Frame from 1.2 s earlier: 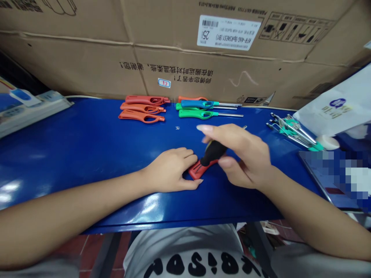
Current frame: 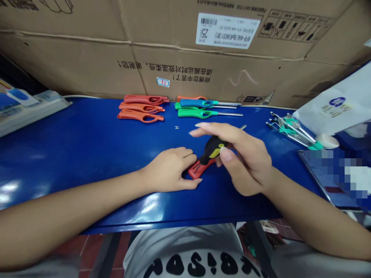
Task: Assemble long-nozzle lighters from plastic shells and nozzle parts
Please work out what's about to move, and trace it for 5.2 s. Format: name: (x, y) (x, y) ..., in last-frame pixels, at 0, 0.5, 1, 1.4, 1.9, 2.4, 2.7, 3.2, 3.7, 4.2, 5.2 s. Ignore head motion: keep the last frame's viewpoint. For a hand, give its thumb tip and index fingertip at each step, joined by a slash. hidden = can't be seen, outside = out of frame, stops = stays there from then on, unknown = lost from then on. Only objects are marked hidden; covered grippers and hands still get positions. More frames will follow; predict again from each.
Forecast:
black and yellow screwdriver: (210, 150) (209, 152) (216, 158) (208, 160) (218, 158) (210, 147) (213, 152) (254, 120) (268, 134) (266, 133) (267, 129)
red long-nozzle lighter: (207, 164) (204, 165) (203, 162) (200, 168) (203, 162) (203, 166) (201, 168) (211, 162) (197, 115) (202, 107) (199, 108)
left hand: (199, 179)/(191, 170) (199, 178)/(192, 170) (199, 179)/(193, 170) (200, 179)/(193, 171) (199, 177)/(194, 169) (197, 176)/(192, 171) (196, 178)/(193, 171) (192, 174)/(193, 162) (180, 122)/(181, 122) (190, 109)/(190, 107) (190, 111)/(186, 106)
right hand: (215, 157)/(198, 135) (209, 160)/(196, 137) (207, 165)/(199, 144) (202, 168)/(193, 148) (200, 165)/(204, 149) (205, 158)/(198, 137) (205, 163)/(198, 143) (248, 125)/(256, 124) (265, 143)/(262, 136) (261, 141)/(260, 135) (259, 132)/(261, 126)

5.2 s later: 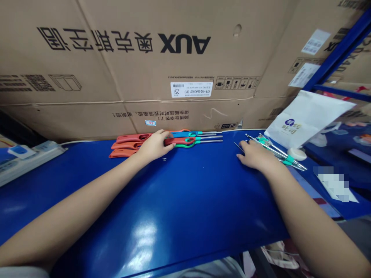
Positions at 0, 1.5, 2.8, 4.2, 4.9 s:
black and yellow screwdriver: (242, 151) (247, 161) stops
orange lighter shell half: (122, 153) (131, 179) (178, 175) (179, 180) (179, 180)
orange lighter shell half: (122, 155) (131, 182) (177, 184) (182, 200) (182, 197)
left hand: (175, 144)/(172, 140) (125, 187)/(131, 182) (166, 188)/(170, 173) (168, 204)/(176, 190) (163, 194)/(175, 191)
right hand: (238, 154)/(240, 148) (209, 165)/(198, 169) (198, 177)/(197, 178) (198, 188)/(195, 185) (198, 190)/(196, 186)

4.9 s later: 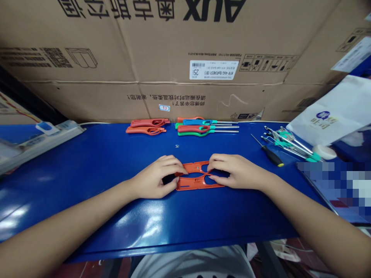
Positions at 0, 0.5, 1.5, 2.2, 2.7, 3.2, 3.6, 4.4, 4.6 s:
orange lighter shell half: (194, 167) (195, 167) (196, 167) (202, 168) (202, 167) (200, 164) (199, 164) (190, 157) (188, 156)
orange lighter shell half: (198, 183) (198, 185) (198, 186) (202, 186) (205, 183) (202, 179) (201, 179) (192, 171) (190, 170)
metal nozzle with teal collar and wires: hidden hidden hidden hidden hidden hidden (280, 137) (245, 137) (220, 161)
left hand: (177, 178)/(189, 177) (178, 181)/(190, 176) (179, 181)/(190, 176) (182, 201)/(198, 178) (182, 212)/(205, 189) (181, 205)/(203, 183) (181, 205)/(201, 182) (175, 190)/(192, 173) (174, 187)/(190, 172)
right hand: (212, 178)/(209, 174) (212, 177)/(210, 175) (212, 178)/(212, 176) (253, 135)/(245, 130) unknown

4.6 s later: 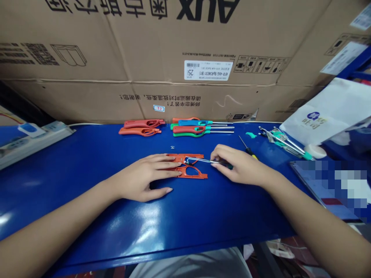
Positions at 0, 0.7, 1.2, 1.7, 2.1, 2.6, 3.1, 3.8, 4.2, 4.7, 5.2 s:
metal nozzle with teal collar and wires: (216, 162) (212, 168) (214, 166) (209, 171) (207, 169) (207, 167) (208, 167) (209, 169) (208, 168) (207, 169) (205, 171)
left hand: (168, 190)/(185, 175) (177, 178)/(185, 168) (177, 179)/(184, 168) (177, 174)/(181, 173) (175, 172)/(180, 168) (179, 167)/(180, 166) (170, 175)/(183, 172) (182, 185)/(185, 179) (179, 175)/(182, 171) (176, 174)/(182, 170) (177, 168)/(175, 178)
right hand: (215, 164)/(213, 163) (214, 170)/(213, 171) (215, 169)/(215, 169) (208, 173)/(209, 173) (207, 171)/(205, 171) (207, 171)/(206, 170) (209, 169)/(209, 169) (211, 169)/(209, 169) (212, 167)/(210, 167) (208, 173)/(205, 171) (209, 173)/(203, 177)

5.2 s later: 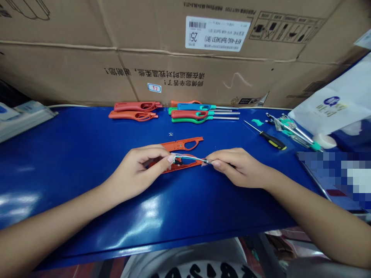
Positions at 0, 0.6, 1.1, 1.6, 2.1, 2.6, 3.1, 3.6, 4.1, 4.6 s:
metal nozzle with teal collar and wires: (208, 161) (207, 159) (206, 158) (206, 161) (206, 163) (207, 165) (206, 166) (204, 169) (202, 167) (206, 163)
left hand: (175, 158)/(173, 169) (177, 158)/(180, 157) (175, 162)/(182, 159) (176, 164)/(184, 160) (176, 165)/(184, 161) (177, 168)/(184, 163) (179, 168)/(186, 164) (183, 168)/(186, 166) (178, 170)/(184, 167) (177, 167)/(185, 167)
right hand: (213, 164)/(205, 168) (211, 163)/(201, 163) (209, 161)/(203, 160) (211, 163)/(205, 163) (210, 164)/(206, 164) (212, 164)/(211, 166) (199, 172)/(195, 168) (197, 173)/(198, 173) (205, 175)/(200, 174) (204, 162)/(205, 164)

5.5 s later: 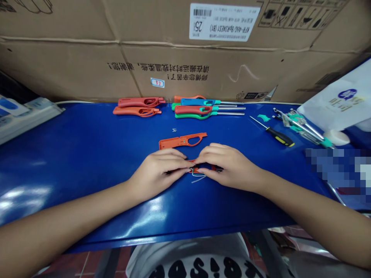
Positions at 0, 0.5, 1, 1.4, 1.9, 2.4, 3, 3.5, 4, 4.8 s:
metal nozzle with teal collar and wires: (216, 167) (205, 172) (203, 172) (203, 171) (203, 171) (202, 172) (203, 173) (204, 173) (219, 170) (209, 171)
left hand: (189, 171)/(198, 167) (191, 171)/(198, 167) (191, 174)/(196, 167) (190, 177)/(196, 163) (191, 177)/(196, 161) (192, 178)/(197, 161) (192, 179)/(196, 161) (191, 179)/(198, 165) (186, 181)/(200, 172) (187, 178)/(200, 172)
right hand: (198, 171)/(195, 168) (199, 170)/(198, 169) (200, 169)/(194, 167) (205, 168)/(197, 166) (205, 171)/(196, 167) (204, 173)/(197, 168) (205, 172)/(198, 171) (206, 172)/(198, 170) (212, 163)/(210, 164) (207, 168)/(207, 169)

